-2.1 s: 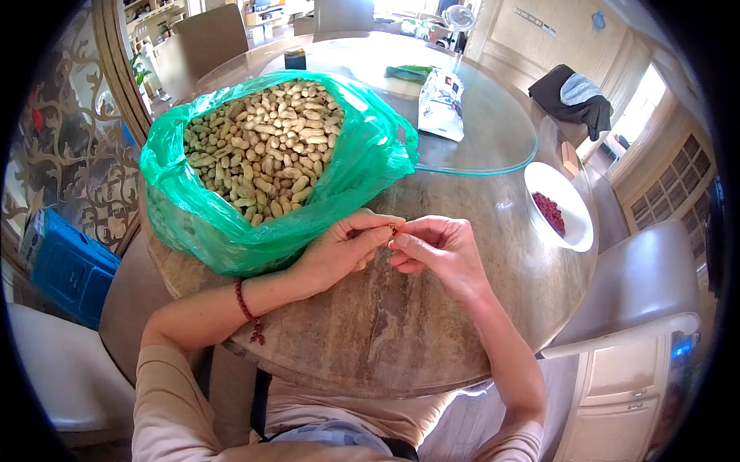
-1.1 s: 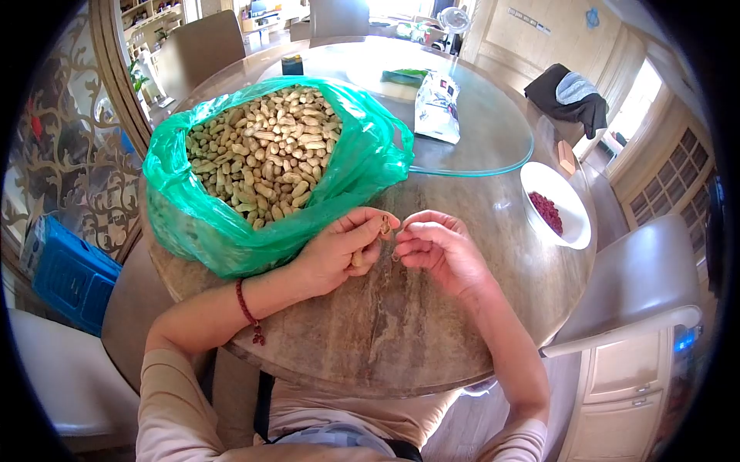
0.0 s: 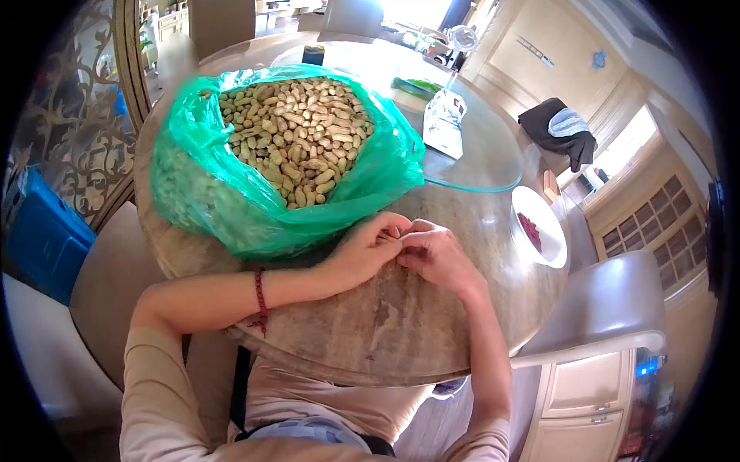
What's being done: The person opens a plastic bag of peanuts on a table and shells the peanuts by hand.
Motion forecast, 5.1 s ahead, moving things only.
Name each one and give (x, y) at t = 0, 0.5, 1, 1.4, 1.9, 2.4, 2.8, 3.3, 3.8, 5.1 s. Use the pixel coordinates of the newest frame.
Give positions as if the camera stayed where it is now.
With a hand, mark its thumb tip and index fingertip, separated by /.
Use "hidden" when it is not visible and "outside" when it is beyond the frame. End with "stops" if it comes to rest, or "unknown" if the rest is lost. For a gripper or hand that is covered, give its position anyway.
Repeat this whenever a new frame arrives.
peanut pod: hidden hidden (332, 129) (405, 173) (408, 227) (409, 227) (406, 230) (403, 229) stops
left hand: (400, 244)/(409, 229) (412, 299)/(444, 264) (409, 307)/(448, 283) (409, 248)/(410, 232) (406, 237)/(412, 214) (402, 242)/(412, 219) (401, 241)/(409, 223) (400, 238)/(407, 223) (398, 223)/(407, 217) (394, 224)/(397, 222)
right hand: (403, 258)/(399, 247) (457, 235)/(447, 222) (339, 133)/(338, 124) (405, 178)/(405, 169) (409, 235)/(408, 226) (405, 229)/(410, 239) (406, 232)/(408, 242) (409, 228)/(401, 235) (414, 229)/(405, 232) (402, 232)/(402, 237)

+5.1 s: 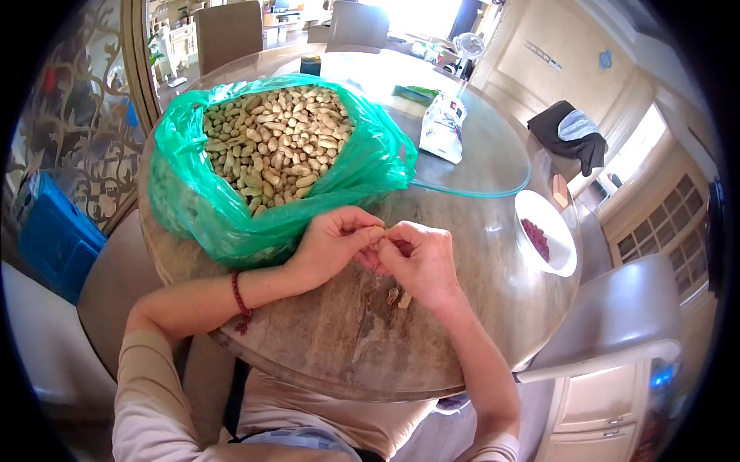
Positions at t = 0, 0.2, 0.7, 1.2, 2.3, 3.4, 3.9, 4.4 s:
right hand: (385, 239)/(386, 243) (385, 237)/(380, 244) (392, 223)/(382, 234) (415, 260)/(413, 249) (385, 229)/(378, 235) (389, 225)/(380, 218) (394, 228)/(383, 223) (397, 226)/(383, 222)

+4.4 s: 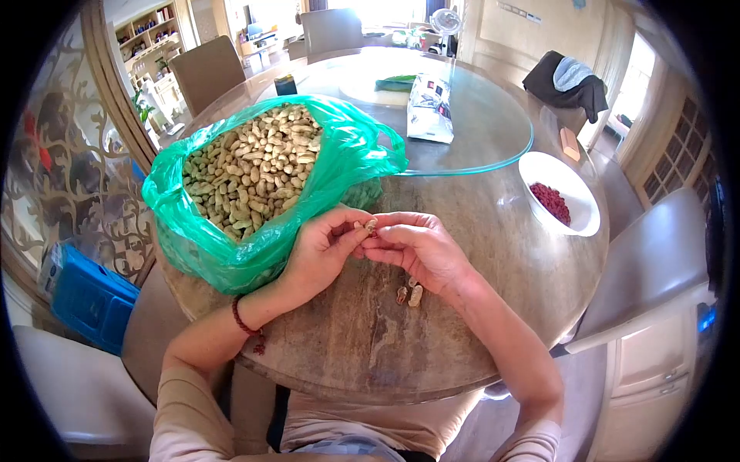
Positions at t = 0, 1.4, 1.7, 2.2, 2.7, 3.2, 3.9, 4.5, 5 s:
peanut pod: hidden hidden hidden hidden hidden (320, 194) (404, 237) (397, 239) (388, 239)
left hand: (368, 228)/(373, 221) (382, 270)/(391, 240) (382, 268)/(393, 240) (358, 255)/(348, 205) (377, 294)/(377, 253) (373, 289)/(371, 251) (391, 282)/(400, 263) (401, 252)/(395, 235) (390, 252)/(394, 223)
right hand: (384, 225)/(371, 224) (541, 151)/(539, 161) (442, 236)/(437, 230) (423, 225)/(413, 215) (349, 220)/(323, 211) (331, 192)/(325, 185) (411, 239)/(404, 229) (403, 246)/(399, 239) (391, 243)/(389, 239)

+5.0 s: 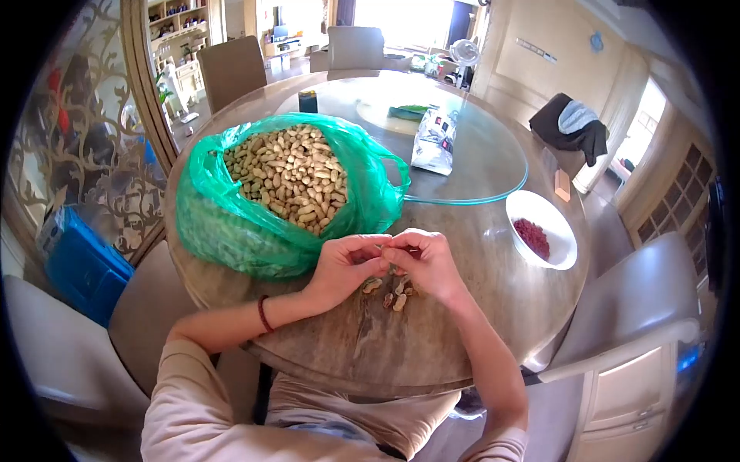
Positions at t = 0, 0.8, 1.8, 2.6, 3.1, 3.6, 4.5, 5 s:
peanut pod: hidden hidden hidden (371, 247) (383, 252) (379, 265) (376, 247) (381, 241)
left hand: (384, 261)/(390, 238) (372, 244)/(383, 237) (296, 204)/(300, 194) (360, 249)/(365, 238) (371, 256)/(377, 250) (376, 272)/(382, 256) (369, 252)/(373, 238) (363, 246)/(371, 235)
right hand: (386, 253)/(384, 251) (392, 245)/(384, 246) (400, 258)/(396, 255) (375, 265)/(374, 246) (381, 257)/(383, 246) (380, 262)/(389, 267) (384, 241)/(375, 243) (403, 231)/(389, 232)

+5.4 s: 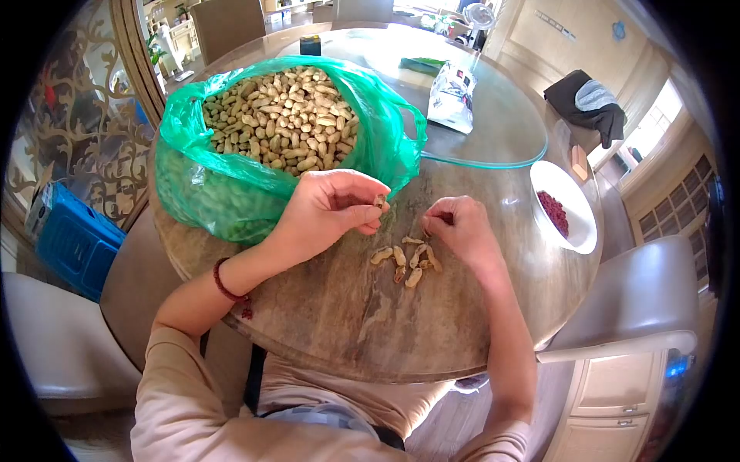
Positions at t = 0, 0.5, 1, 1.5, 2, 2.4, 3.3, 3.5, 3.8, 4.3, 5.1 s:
green plastic bag of peanuts: (284, 148) (284, 148) (284, 148) (284, 148) (285, 148) (284, 149) (289, 148) (290, 148) (287, 148) (271, 151) (266, 155)
peanut pod: (382, 204) (389, 209) (386, 236) hidden hidden hidden hidden hidden hidden hidden hidden
left hand: (375, 210)/(386, 192) (379, 213)/(391, 196) (379, 237)/(390, 222) (367, 204)/(377, 197) (334, 225)/(334, 203) (336, 238)/(343, 210) (328, 237)/(331, 222) (330, 238)/(332, 222) (321, 241)/(322, 224) (330, 246)/(333, 232) (350, 263)/(347, 257)
right hand: (428, 220)/(430, 217) (400, 204)/(381, 214) (463, 186)/(460, 186) (432, 227)/(430, 219) (414, 224)/(408, 216) (365, 205)/(367, 198) (575, 202)/(575, 199) (576, 202)/(579, 195) (534, 164)/(538, 157) (429, 178)/(433, 169) (325, 167)/(330, 158)

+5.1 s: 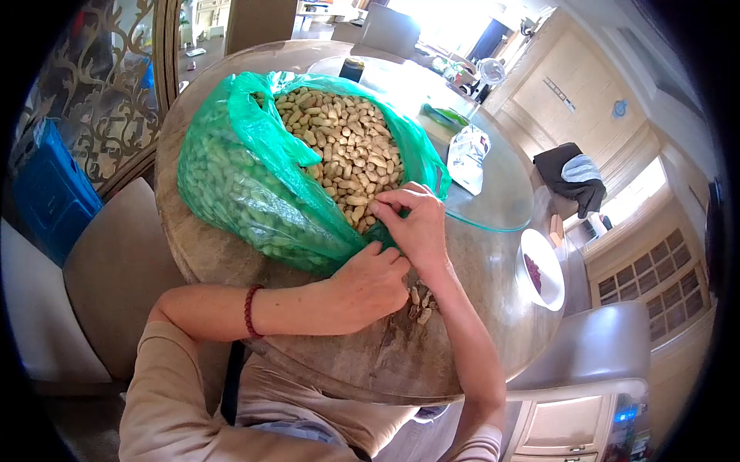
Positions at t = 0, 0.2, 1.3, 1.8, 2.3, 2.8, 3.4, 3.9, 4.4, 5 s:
green plastic bag of peanuts: (310, 174) (312, 174) (332, 177) stops
peanut pod: (372, 206) (383, 204) (433, 268) (427, 272) (426, 261) (430, 273) (427, 280) hidden hidden hidden
pile of empty peanut shells: (421, 304) (421, 304) (421, 304) (421, 304) (421, 304) (421, 304) (421, 304) (430, 302) (442, 320) (448, 326)
left hand: (385, 297)/(383, 292) (386, 295)/(387, 286) (427, 277)/(437, 260) (420, 281)/(426, 265) (418, 261)/(422, 249) (416, 278)/(433, 259) (404, 291)/(428, 275) (400, 298)/(434, 278) (385, 184)/(400, 174) (373, 208)/(378, 192)
right hand: (377, 206)/(383, 200) (390, 200)/(394, 195) (429, 270)/(428, 263) (423, 272)/(422, 272) (436, 257)/(429, 255) (437, 264)/(431, 263) (444, 274)/(434, 262) (450, 295)/(436, 266) (427, 327)/(427, 309) (431, 294)/(434, 285)

